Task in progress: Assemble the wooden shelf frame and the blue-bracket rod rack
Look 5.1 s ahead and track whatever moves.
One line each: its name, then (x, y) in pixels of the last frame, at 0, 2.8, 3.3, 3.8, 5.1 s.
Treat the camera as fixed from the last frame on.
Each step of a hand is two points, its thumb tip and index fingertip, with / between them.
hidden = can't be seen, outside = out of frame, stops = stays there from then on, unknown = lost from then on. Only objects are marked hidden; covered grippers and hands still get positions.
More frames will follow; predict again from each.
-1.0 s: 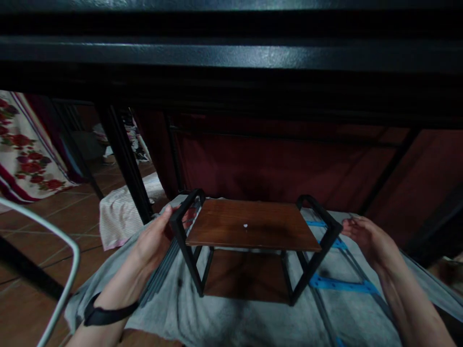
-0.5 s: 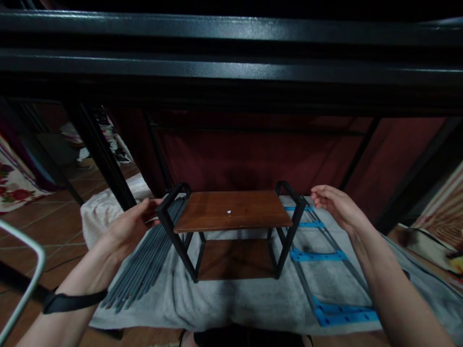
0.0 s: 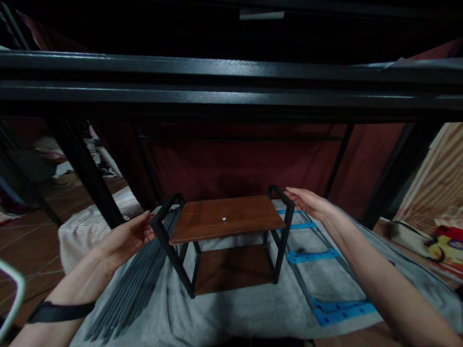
wooden shelf with black metal frame: (226, 231) outside outside outside outside
right hand: (285, 190)/(282, 196) outside unknown

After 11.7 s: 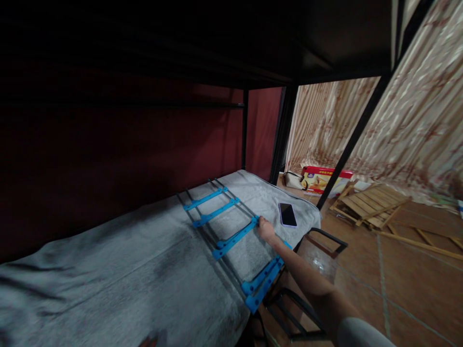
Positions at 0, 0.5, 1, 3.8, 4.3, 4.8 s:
rod ladder frame with blue brackets: (228, 229) (226, 231) hidden (176, 278) stops

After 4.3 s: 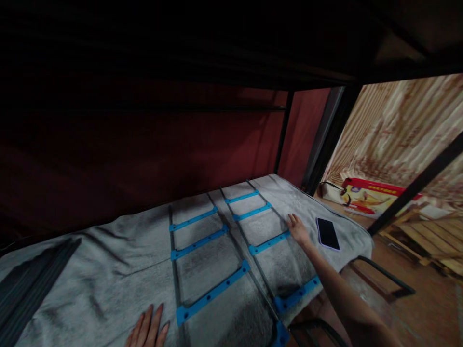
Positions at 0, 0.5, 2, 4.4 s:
rod ladder frame with blue brackets: (208, 272) (208, 272) (203, 282) (159, 318)
right hand: (289, 223)/(286, 218) (294, 226)/(290, 224) (234, 271)/(234, 277) (147, 272)/(149, 269)

